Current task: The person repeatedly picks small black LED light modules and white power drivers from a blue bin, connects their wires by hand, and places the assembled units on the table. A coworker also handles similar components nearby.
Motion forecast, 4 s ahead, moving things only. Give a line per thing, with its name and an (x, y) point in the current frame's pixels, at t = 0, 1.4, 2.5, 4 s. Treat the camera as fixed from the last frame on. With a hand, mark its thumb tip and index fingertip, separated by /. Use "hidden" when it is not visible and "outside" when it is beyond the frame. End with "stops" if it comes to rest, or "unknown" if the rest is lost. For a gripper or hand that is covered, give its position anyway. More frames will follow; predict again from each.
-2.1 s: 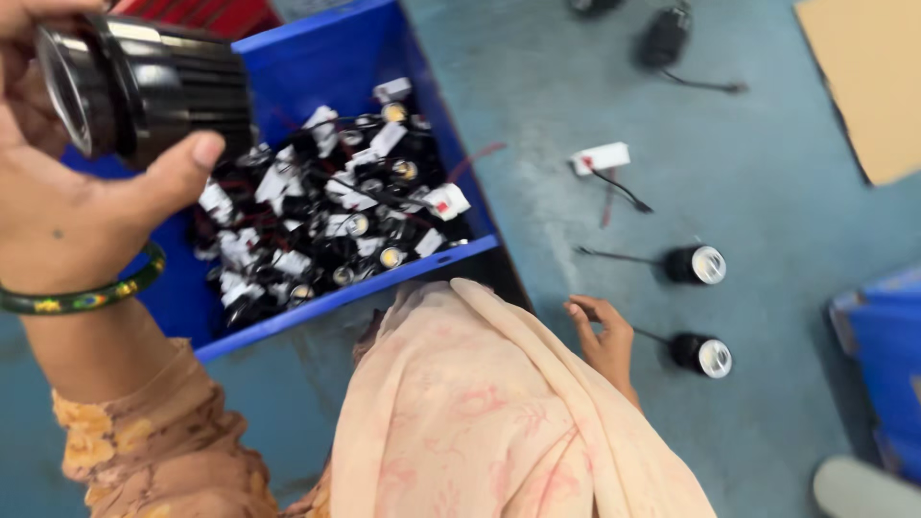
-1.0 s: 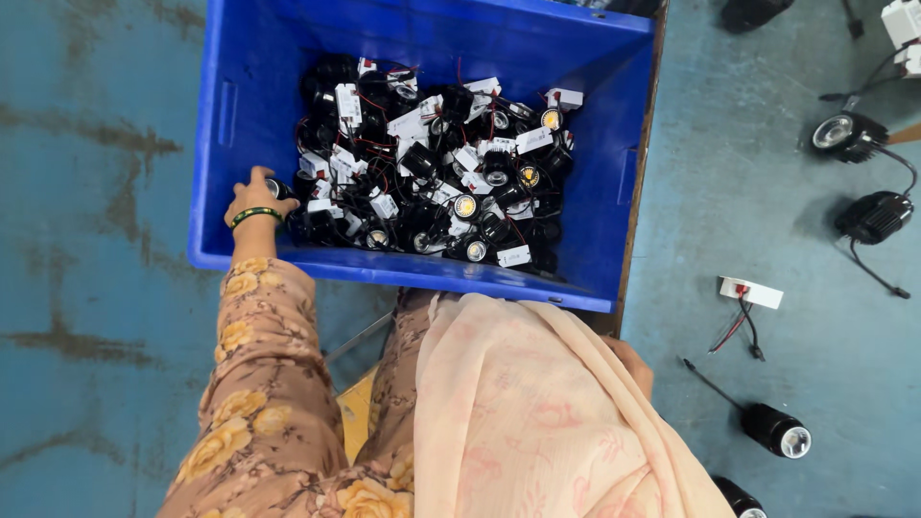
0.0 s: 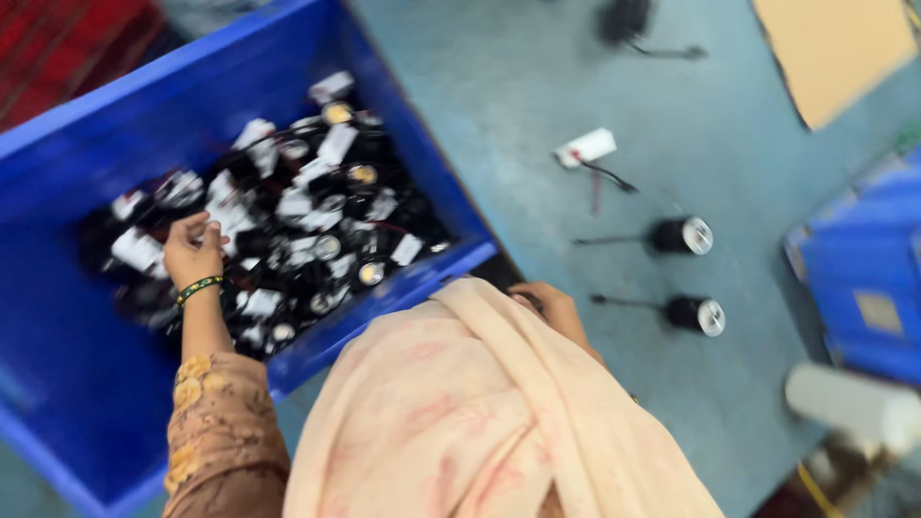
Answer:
white power driver: (584, 148) (512, 220) (511, 244) (517, 247)
left hand: (218, 208)/(207, 200) (559, 277)/(560, 272) (575, 295)/(571, 291) (580, 295)/(578, 284)
right hand: (516, 298)/(516, 289) (572, 309)/(584, 288) (594, 314)/(600, 303) (598, 312)/(610, 298)

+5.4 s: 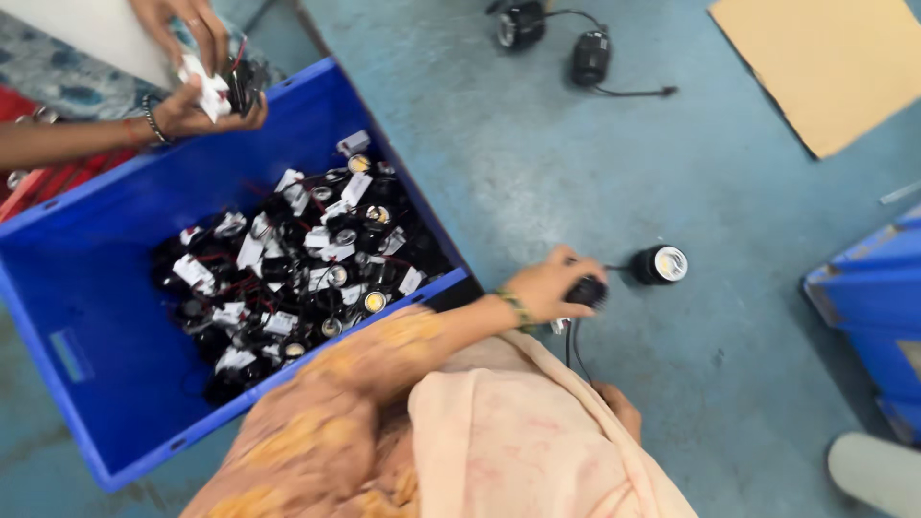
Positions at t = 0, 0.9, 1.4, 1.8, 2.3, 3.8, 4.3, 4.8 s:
black LED light module: (584, 292) (244, 184) (276, 269) (303, 247) hidden hidden hidden hidden
left hand: (585, 316)/(599, 281) (275, 186)/(237, 158) (327, 283)/(299, 269) (313, 248)/(299, 229) (339, 219)/(338, 210) outside unknown
right hand: (582, 390)/(585, 380) (507, 307)/(506, 299) (521, 333)/(522, 326) (543, 370)/(542, 355) (532, 331)/(537, 322) (580, 260)/(586, 266) (579, 271)/(587, 278) (578, 266)/(587, 274)

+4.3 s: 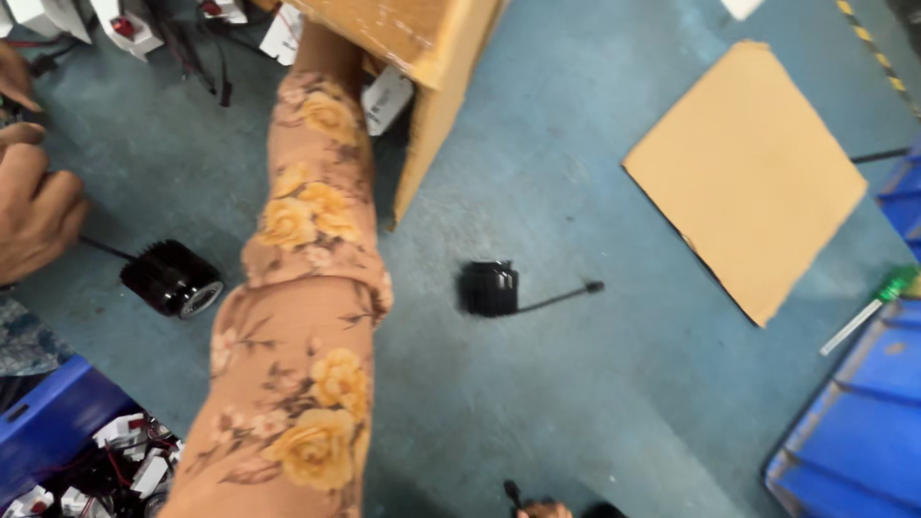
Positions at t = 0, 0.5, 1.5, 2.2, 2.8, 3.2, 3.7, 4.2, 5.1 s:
black LED light module: (604, 512) (604, 512) (604, 512) outside outside outside outside outside outside
white power driver: hidden hidden (447, 335) (485, 444) (470, 460) (471, 469) (468, 465) stops
white power driver: hidden hidden (399, 428) (406, 486) outside stops
bunch of white power drivers: (313, 86) (289, 75) (368, 284) (434, 402) (433, 418) stops
right hand: (517, 475)/(527, 479) (515, 468)/(526, 473) (512, 465)/(519, 463) outside/(551, 506) outside outside outside outside outside

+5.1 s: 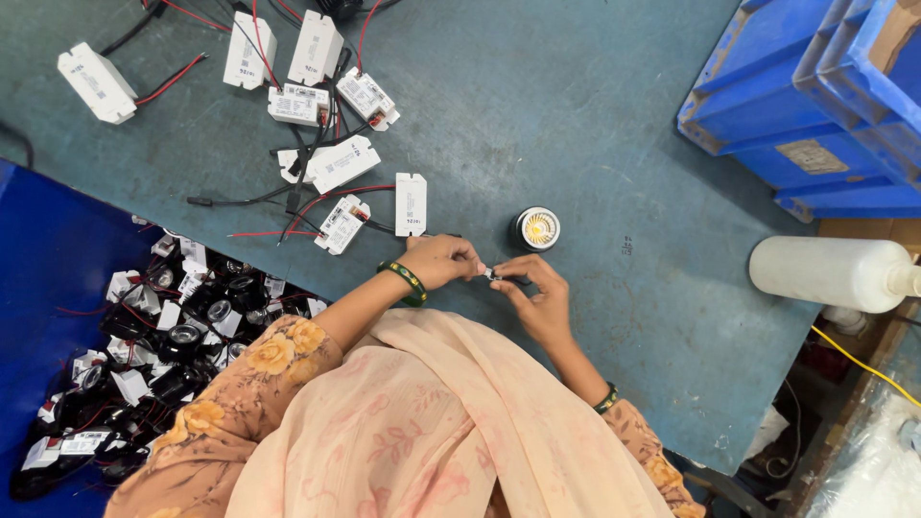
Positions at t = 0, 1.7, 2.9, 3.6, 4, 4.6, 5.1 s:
black LED light module: (535, 229) hidden (164, 390) hidden hidden hidden hidden
white power driver: (343, 224) (343, 224) (343, 224) (343, 224) (343, 224) (406, 229) (564, 263)
right hand: (494, 283)/(502, 272) (441, 273)/(447, 247) (453, 261)/(454, 251) (452, 296)/(452, 285) (461, 264)/(467, 251) (520, 236)/(524, 231) (654, 289)/(649, 278)

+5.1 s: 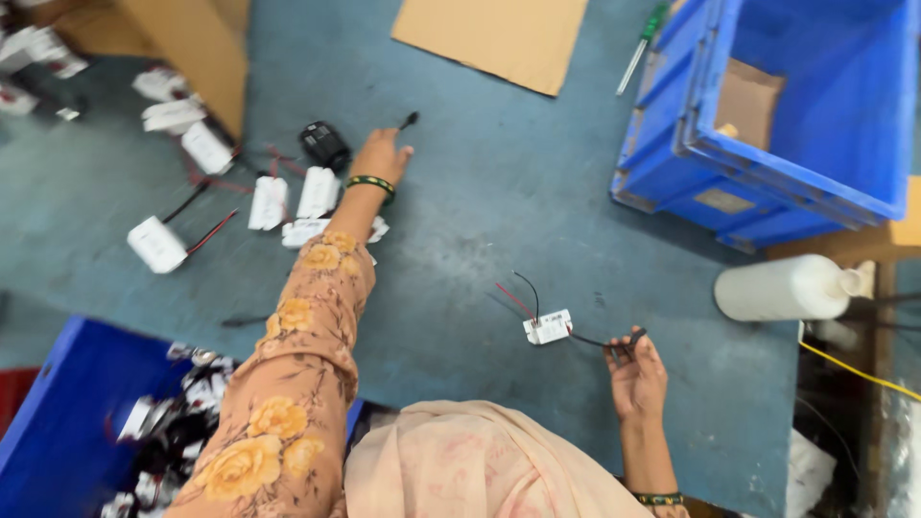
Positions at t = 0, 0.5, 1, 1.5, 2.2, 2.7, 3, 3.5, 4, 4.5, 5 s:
black LED light module: (324, 145) (318, 151) (324, 150) (497, 244) (469, 323) (452, 371) (454, 369) (455, 376) (446, 378) (447, 379) hidden
white power driver: (548, 327) (581, 359) (581, 362) (581, 376) (531, 403) (539, 418) (542, 416) (545, 393) (537, 390) (530, 387) (515, 417)
left hand: (415, 144)/(398, 122) (417, 144)/(408, 130) (410, 120)/(408, 110) (492, 187)/(485, 174) (488, 392)/(486, 376) (497, 405)/(494, 389) (501, 406)/(498, 392) (503, 416)/(500, 398) (499, 409)/(490, 380) stops
right hand: (644, 339)/(637, 331) (650, 363)/(640, 349) (627, 344)/(619, 336) (617, 348)/(606, 339) (539, 384)/(533, 374) (536, 400)/(533, 388) (540, 399)/(537, 388) (531, 405)/(531, 394) (524, 410)/(524, 396) (520, 408)/(523, 395) (517, 397)/(520, 382)

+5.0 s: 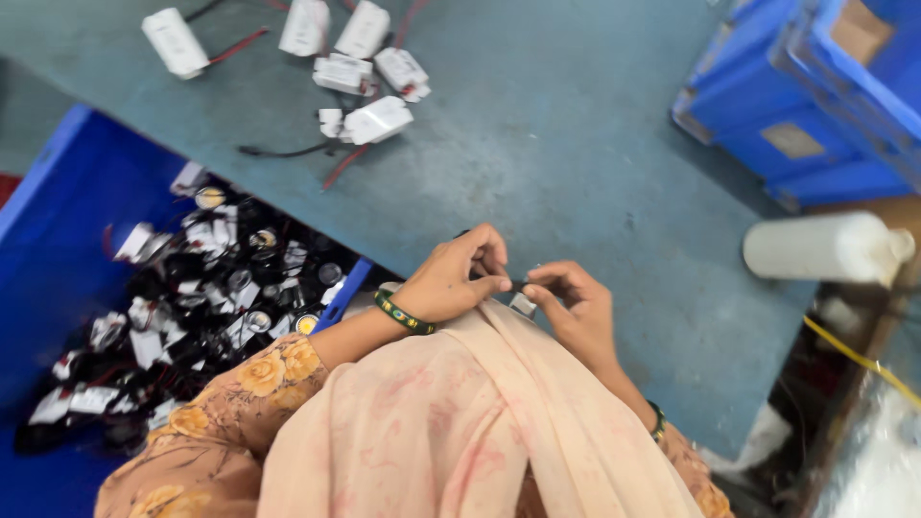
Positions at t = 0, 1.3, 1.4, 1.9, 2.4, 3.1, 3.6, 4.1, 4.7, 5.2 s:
white power driver: (524, 302) (143, 442) (155, 442) (179, 432) (214, 393) hidden hidden hidden hidden hidden
left hand: (508, 285)/(500, 262) (129, 445)/(105, 456) (144, 446)/(122, 457) (194, 431)/(178, 435) (198, 365)/(183, 363) (247, 317)/(236, 306) (257, 312)/(251, 301) (269, 288)/(263, 276) (316, 246)/(314, 233) (281, 60)/(214, 39)
right hand: (526, 288)/(533, 274) (375, 279)/(368, 269) (376, 285)/(368, 275) (388, 297)/(381, 284) (382, 318)/(373, 303) outside outside outside (449, 363)/(440, 328) (519, 308)/(515, 288)

